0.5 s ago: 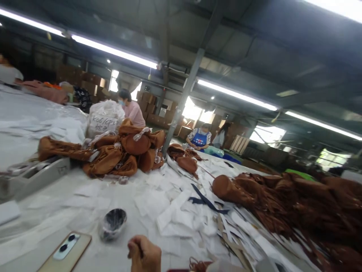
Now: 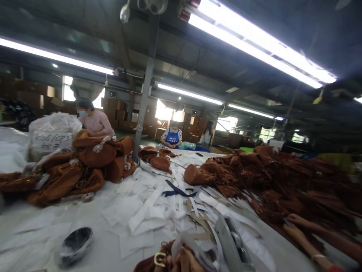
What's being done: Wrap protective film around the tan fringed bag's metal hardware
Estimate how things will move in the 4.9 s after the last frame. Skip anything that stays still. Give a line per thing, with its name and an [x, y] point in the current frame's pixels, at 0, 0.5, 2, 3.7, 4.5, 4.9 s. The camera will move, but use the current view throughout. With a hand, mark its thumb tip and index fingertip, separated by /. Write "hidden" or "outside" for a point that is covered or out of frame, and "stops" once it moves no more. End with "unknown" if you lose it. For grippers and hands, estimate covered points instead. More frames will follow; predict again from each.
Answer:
tan fringed bag: [159, 269] outside outside outside outside outside
translucent protective film sleeve: hidden [177, 259] outside hidden [194, 269] outside

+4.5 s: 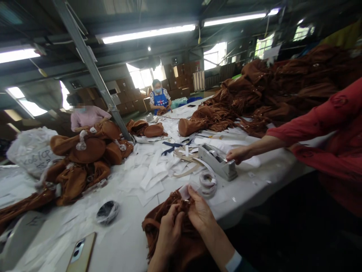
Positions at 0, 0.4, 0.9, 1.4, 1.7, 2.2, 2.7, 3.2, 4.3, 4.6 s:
translucent protective film sleeve: [186, 193] [190, 193] [187, 196] [189, 196] [190, 198] [190, 199] [189, 199] [189, 200] [185, 202] [184, 202]
left hand: [183, 211]/[185, 206] [180, 212]/[182, 206] [176, 207]/[176, 204] [182, 215]/[180, 212] [185, 219]/[186, 215] [184, 217]/[182, 215] [181, 211]/[171, 223] [178, 209]/[172, 222] [172, 216]/[175, 211] [174, 215]/[173, 204]
right hand: [188, 185]/[188, 187] [191, 186]/[192, 189] [188, 189]/[190, 189] [190, 189]/[192, 191] [191, 191]/[191, 192] [192, 192]/[191, 193] [191, 194]/[187, 194] [193, 194]/[186, 196] [185, 200]/[180, 201] [185, 203]/[179, 206]

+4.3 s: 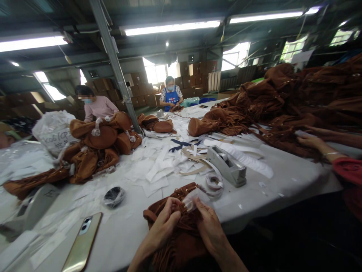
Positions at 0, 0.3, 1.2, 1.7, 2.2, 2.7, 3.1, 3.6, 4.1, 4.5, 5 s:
tan fringed bag: [182, 233] [182, 233] [181, 232] [179, 234] [180, 233] [180, 231] [179, 230] [182, 227] [184, 225] stops
translucent protective film sleeve: [193, 199] [193, 200] [190, 197] [183, 193] [184, 188] [178, 191] [172, 192] [167, 195] [162, 199] [165, 198] [163, 192]
left hand: [180, 212]/[182, 206] [182, 211]/[181, 200] [178, 202]/[171, 188] [174, 206]/[175, 212] [164, 205]/[166, 214] [157, 210]/[162, 211] [156, 214]/[153, 201] [154, 213]/[153, 201] [156, 210]/[157, 201] [152, 209]/[151, 200] [149, 199]/[150, 200]
right hand: [194, 198]/[188, 199] [194, 201]/[186, 203] [182, 203]/[180, 196] [179, 197]/[178, 204] [175, 193]/[175, 203] [166, 194]/[171, 206] [160, 195]/[162, 203] [151, 209]/[153, 212] [154, 209]/[154, 210] [160, 208]/[158, 209] [156, 200]/[155, 205]

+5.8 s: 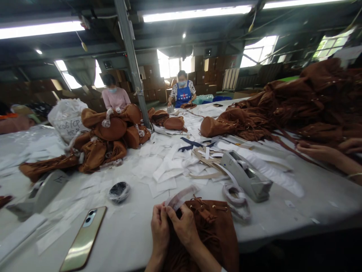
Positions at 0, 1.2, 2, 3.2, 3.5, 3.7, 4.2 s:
tan fringed bag: [201, 237] [194, 240] [196, 248] [195, 246] [201, 248] [203, 249] [205, 250]
translucent protective film sleeve: [181, 197] [192, 205] [199, 210] [213, 209] [210, 214] [208, 212] [206, 211]
left hand: [165, 207]/[167, 211] [170, 208]/[171, 213] [168, 214]/[169, 219] [210, 225]/[205, 198] [204, 217]/[209, 210] [197, 210]/[200, 221] [190, 211]/[189, 227]
right hand: [169, 206]/[169, 205] [202, 191]/[204, 184] [219, 193]/[217, 187] [203, 211]/[199, 204] [216, 214]/[203, 204] [219, 214]/[206, 206] [216, 212]/[210, 197]

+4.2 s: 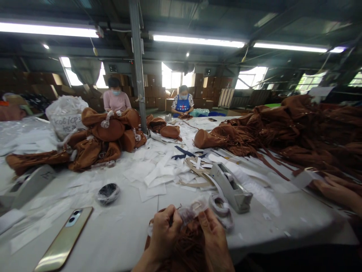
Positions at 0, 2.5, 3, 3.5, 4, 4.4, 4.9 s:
tan fringed bag: [186, 245] [203, 250] [183, 266] [189, 254] [194, 250] [200, 253] [198, 254]
translucent protective film sleeve: [191, 211] [193, 217] [178, 215] [177, 201] [183, 207] [184, 208] [189, 213]
left hand: [177, 210]/[174, 224] [187, 222]/[185, 219] [171, 219]/[168, 229] [177, 206]/[170, 214] unknown
right hand: [198, 211]/[196, 200] [198, 215]/[200, 213] [182, 215]/[176, 214] [184, 209]/[180, 201] [186, 214]/[180, 215] [187, 208]/[181, 207] [191, 213]/[187, 216]

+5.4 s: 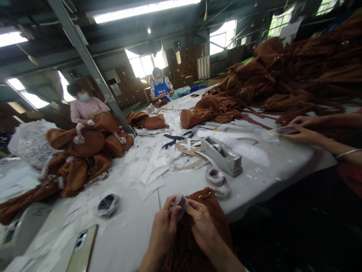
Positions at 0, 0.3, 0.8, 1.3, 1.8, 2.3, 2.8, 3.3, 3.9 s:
tan fringed bag: [195, 234] [195, 234] [194, 234] [192, 234] [195, 233] [195, 233] [192, 227] [189, 219] [179, 215]
translucent protective film sleeve: [180, 203] [179, 206] [179, 207] [170, 211] [168, 227] [164, 229] [162, 225] [160, 220] [156, 207]
left hand: [178, 205]/[180, 199] [176, 208]/[180, 208] [175, 209]/[181, 208] [166, 207]/[171, 214] [170, 213]/[180, 220] [166, 214]/[174, 220] [164, 209]/[172, 218] [161, 203]/[169, 210] [156, 193]/[163, 201]
right hand: [182, 202]/[180, 200] [180, 206]/[178, 204] [180, 208]/[178, 204] [177, 207]/[176, 209] [173, 209]/[169, 216] [167, 208]/[166, 217] [166, 203]/[165, 211] [165, 197]/[163, 205] [169, 173]/[171, 179]

